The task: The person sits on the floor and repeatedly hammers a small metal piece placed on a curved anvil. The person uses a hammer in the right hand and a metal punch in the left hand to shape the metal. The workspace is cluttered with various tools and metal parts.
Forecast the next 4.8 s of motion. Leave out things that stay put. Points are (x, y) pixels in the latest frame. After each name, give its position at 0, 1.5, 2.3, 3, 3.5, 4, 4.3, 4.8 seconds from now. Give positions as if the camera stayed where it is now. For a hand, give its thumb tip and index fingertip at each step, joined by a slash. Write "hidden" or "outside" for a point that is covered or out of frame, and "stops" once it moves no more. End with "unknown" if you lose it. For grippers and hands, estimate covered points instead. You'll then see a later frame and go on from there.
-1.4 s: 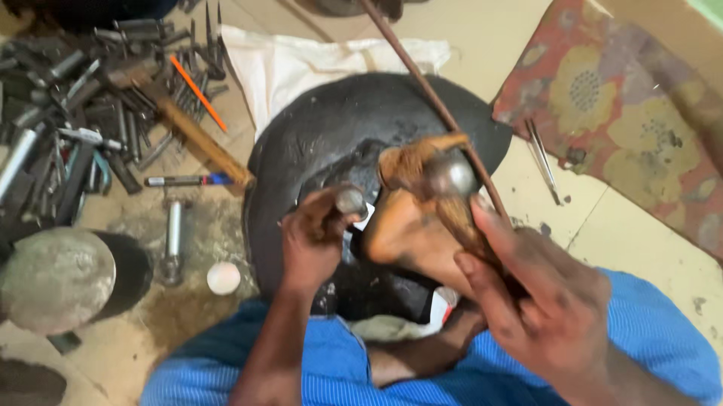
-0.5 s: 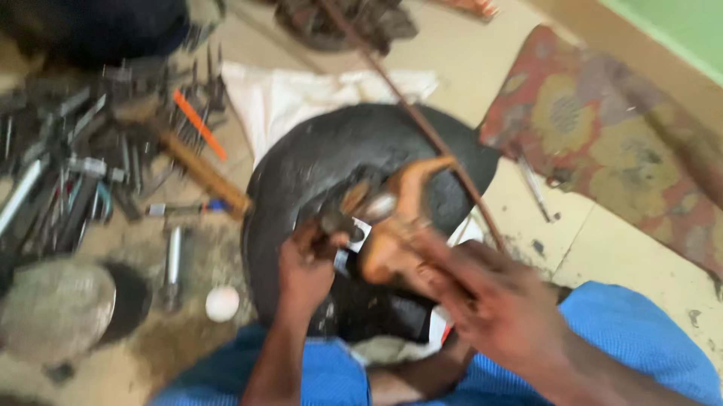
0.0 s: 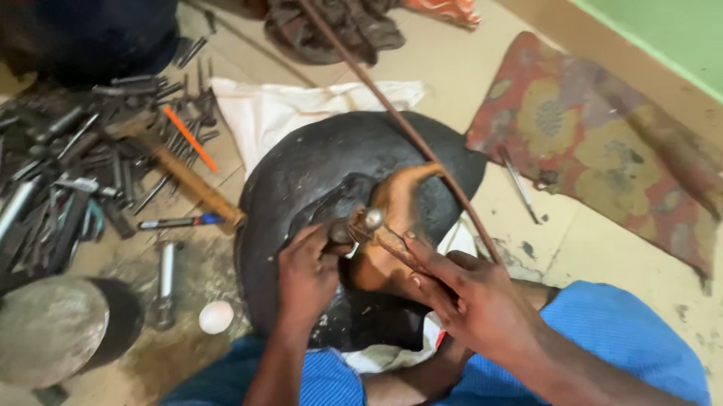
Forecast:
ball-peen hammer with wooden handle: (390, 242) (387, 236) (418, 234) (391, 239) (391, 244) (380, 336) (393, 348) (393, 348)
dark steel doming punch: (339, 236) (336, 233) (343, 234) (338, 238) (341, 243) (290, 225) (302, 220) (301, 216)
left hand: (330, 253)/(337, 224) (337, 245)/(335, 232) (341, 244)/(337, 227) (326, 252)/(340, 227) (341, 244)/(339, 229) (307, 230)/(296, 219) (319, 228)/(302, 214) (316, 227)/(302, 210)
right hand: (421, 291)/(413, 247) (422, 287)/(414, 247) (437, 267)/(439, 221) (421, 296)/(414, 249) (420, 298)/(419, 269) (397, 343)/(398, 335) (367, 251)/(344, 242) (371, 235)/(388, 231)

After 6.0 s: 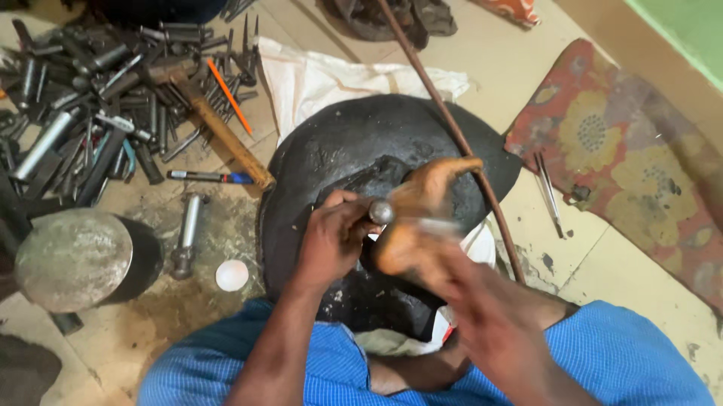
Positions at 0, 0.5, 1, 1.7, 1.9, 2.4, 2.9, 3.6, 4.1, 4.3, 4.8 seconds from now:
ball-peen hammer with wooden handle: (429, 250) (470, 229) (424, 228) (483, 199) (432, 212) (482, 193) (528, 209) (489, 203) (432, 205) (420, 214) (449, 195)
dark steel doming punch: (377, 215) (369, 208) (370, 213) (364, 210) (366, 208) (363, 207) (368, 217) (367, 215) (357, 210) (362, 214) (353, 209)
left hand: (367, 221)/(381, 200) (361, 217)/(366, 199) (352, 229)/(373, 203) (351, 223)/(354, 213) (360, 225)/(361, 214) (355, 216)/(357, 203) (363, 227)/(366, 206) (355, 221)/(354, 218) (363, 224)/(360, 213) stops
right hand: (451, 301)/(461, 253) (469, 276)/(481, 226) (447, 280)/(450, 229) (473, 257)/(483, 209) (450, 262)/(454, 216) (491, 256)/(499, 202) (514, 266)/(533, 211) (469, 259)/(473, 214) (458, 256)/(458, 223) (451, 258)/(454, 215) (462, 253)/(464, 204)

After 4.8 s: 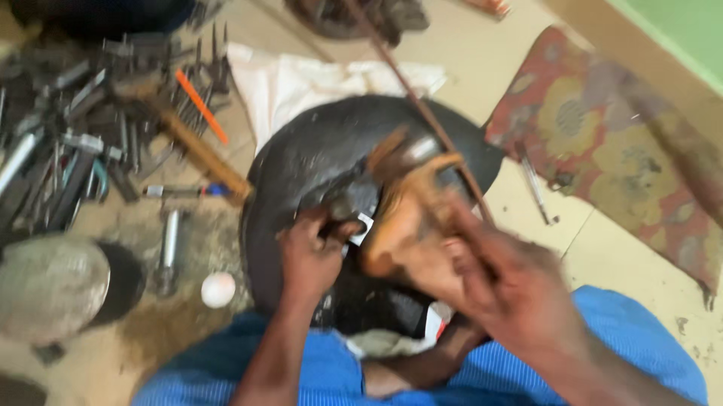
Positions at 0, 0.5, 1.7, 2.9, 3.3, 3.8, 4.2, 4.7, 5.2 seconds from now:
ball-peen hammer with wooden handle: (429, 194) (393, 226) (441, 198) (434, 208) (421, 212) (408, 218) (448, 225) (409, 226) (400, 229)
dark steel doming punch: (339, 212) (351, 217) (354, 214) (348, 217) (350, 218) (348, 219) (356, 215) stops
right hand: (448, 250)/(447, 200) (436, 265)/(432, 221) (449, 259)/(447, 222) (454, 262)/(453, 208) (442, 268)/(432, 220) (439, 271)/(431, 223) (456, 275)/(458, 233) (437, 278)/(433, 232) (434, 282)/(430, 238)

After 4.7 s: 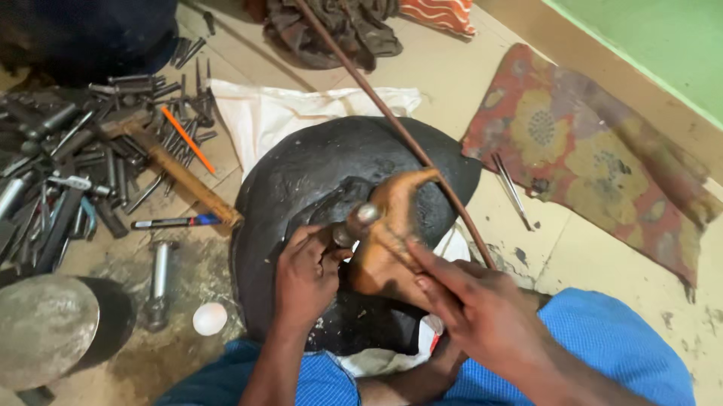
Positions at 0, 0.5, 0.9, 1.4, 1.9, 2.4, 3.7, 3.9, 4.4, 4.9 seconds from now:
ball-peen hammer with wooden handle: (392, 242) (384, 245) (416, 260) (379, 364) (387, 369) stops
dark steel doming punch: (342, 238) (344, 236) (316, 231) (277, 286) hidden hidden (206, 328) stops
small domed silver cup: hidden hidden (333, 178) (333, 178) (333, 178) (333, 178) outside outside outside outside
left hand: (332, 254)/(341, 231) (334, 252)/(342, 228) (326, 243)/(313, 227) (287, 302)/(266, 289) (262, 282)/(233, 298) (254, 237)/(237, 222) outside/(417, 394) outside/(417, 390) outside/(425, 383) outside
right hand: (425, 291)/(417, 246) (423, 295)/(415, 252) (439, 310)/(431, 264) (468, 312)/(472, 270) (474, 297)/(476, 274) (461, 304)/(462, 282) (420, 368)/(407, 362) outside/(426, 382) (459, 403)/(445, 399) outside

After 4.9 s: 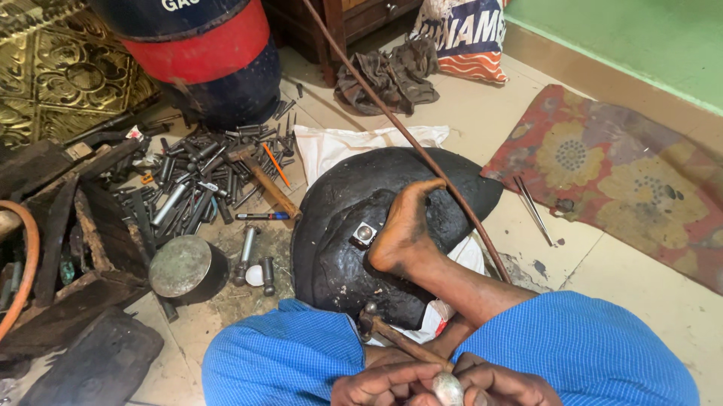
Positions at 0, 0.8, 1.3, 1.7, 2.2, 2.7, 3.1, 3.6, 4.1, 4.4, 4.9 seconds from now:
small domed silver cup: (447, 390) (458, 395) (454, 394) (454, 399) (454, 397) (452, 402) (445, 400) (439, 394) (451, 405) (432, 401) (716, 361)
right hand: (466, 397)/(455, 399) (479, 376)/(469, 391) (479, 378)/(474, 400) (473, 384)/(461, 405) (481, 400)/(462, 381) (479, 392)/(466, 405) (467, 382)/(466, 368) (473, 377)/(451, 368) (463, 402)/outside (451, 397)/(446, 391) (683, 360)/(700, 350)

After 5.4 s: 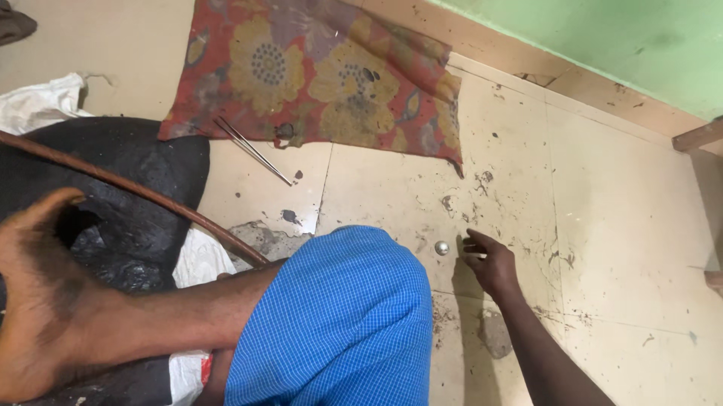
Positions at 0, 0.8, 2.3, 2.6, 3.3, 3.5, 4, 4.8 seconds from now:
small domed silver cup: (442, 247) (446, 244) hidden (315, 317) outside outside outside outside
left hand: (40, 252)/(39, 222) outside/(13, 212) outside outside outside outside outside outside

